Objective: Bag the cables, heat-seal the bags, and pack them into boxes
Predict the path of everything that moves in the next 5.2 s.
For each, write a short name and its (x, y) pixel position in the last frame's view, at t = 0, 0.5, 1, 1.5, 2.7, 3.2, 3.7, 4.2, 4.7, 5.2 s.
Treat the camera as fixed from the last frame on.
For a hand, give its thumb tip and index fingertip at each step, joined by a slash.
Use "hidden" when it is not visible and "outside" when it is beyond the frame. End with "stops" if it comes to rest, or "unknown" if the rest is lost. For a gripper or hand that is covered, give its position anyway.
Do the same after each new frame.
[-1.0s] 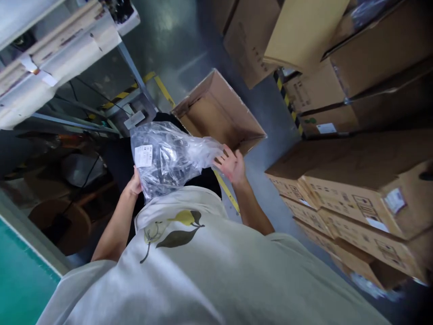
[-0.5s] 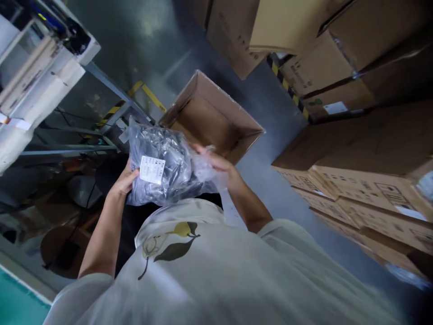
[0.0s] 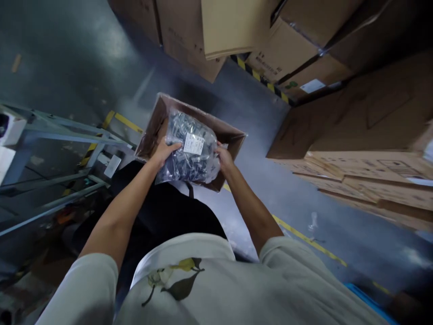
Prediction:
clear bag of black cables: (189, 149) (184, 143) (193, 147) (191, 145) (190, 142) (190, 142) (201, 125) (208, 120) (197, 122) (199, 120)
open cardboard box: (191, 140) (191, 140) (191, 140) (191, 140) (190, 139) (206, 112) (201, 113) stops
clear plastic box liner: (191, 140) (191, 140) (191, 140) (191, 140) (190, 139) (206, 112) (201, 114) stops
left hand: (181, 146)/(173, 140) (178, 145)/(182, 138) (186, 150)/(189, 141) (183, 153)/(188, 143) (157, 145)/(152, 137) (175, 132)/(177, 132) (193, 118)/(188, 122) (198, 119)/(194, 116) (191, 121)/(191, 110) (197, 128)/(202, 118)
right hand: (211, 151)/(210, 144) (187, 145)/(190, 137) (185, 154)/(190, 142) (185, 156)/(190, 144) (207, 173)/(209, 173) (236, 141)/(245, 139) (211, 125)/(218, 128) (230, 125)/(233, 128) (195, 136)/(205, 120) (199, 134)/(207, 119)

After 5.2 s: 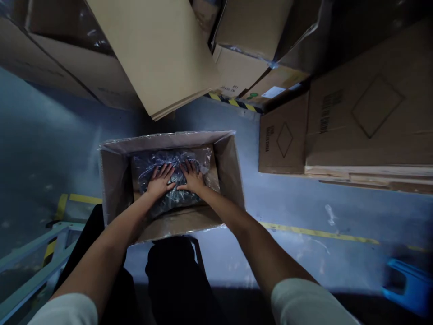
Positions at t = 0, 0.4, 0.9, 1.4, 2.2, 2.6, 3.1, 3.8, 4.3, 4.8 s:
clear bag of black cables: (173, 179) (171, 187) (169, 190) (169, 190) (169, 190) (169, 190) (169, 190) hidden hidden hidden
tan cardboard sheet: hidden hidden hidden hidden (179, 40) (241, 80) (302, 95) (179, 197) (176, 186) (170, 188)
tan cardboard sheet: (157, 47) (157, 47) (152, 40) (151, 38) (153, 17) (176, 57) (175, 58) (168, 64) stops
left hand: (173, 189)/(175, 174) (168, 193)/(172, 183) (130, 137)/(131, 126) (144, 109)/(146, 102) (123, 71)/(132, 83) (131, 79)/(128, 78) (104, 57)/(105, 60) (153, 220)/(155, 197) (163, 212)/(167, 190) (167, 206)/(178, 190)
right hand: (178, 193)/(180, 172) (180, 118)/(175, 121) (180, 97)/(178, 93) (175, 93)/(172, 90) (187, 85)/(190, 91) (243, 120)/(244, 118) (317, 153)/(314, 147) (242, 208)/(238, 199) (204, 197)/(210, 178) (184, 204)/(181, 176)

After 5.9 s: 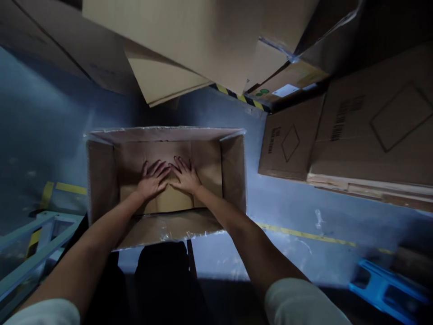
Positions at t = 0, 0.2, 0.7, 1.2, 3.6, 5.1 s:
tan cardboard sheet: (169, 177) (169, 178) (171, 188) stops
clear plastic box liner: (167, 185) (167, 185) (167, 185) (173, 198) (176, 202) (171, 177)
left hand: (168, 187)/(172, 174) (167, 189)/(170, 176) (93, 195)/(92, 187) (87, 230)/(88, 233) (138, 226)/(135, 200) (151, 181)/(147, 168)

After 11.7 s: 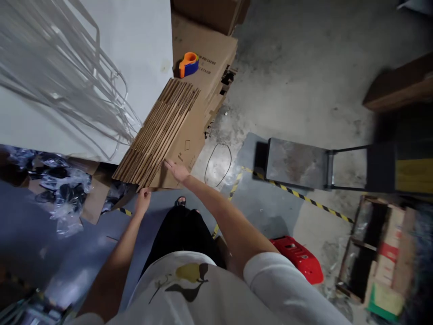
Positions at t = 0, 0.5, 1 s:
flattened cardboard carton: (178, 147) (182, 146) (191, 141)
right hand: (173, 171)/(163, 167) (184, 160)/(175, 159) (182, 151)/(179, 153)

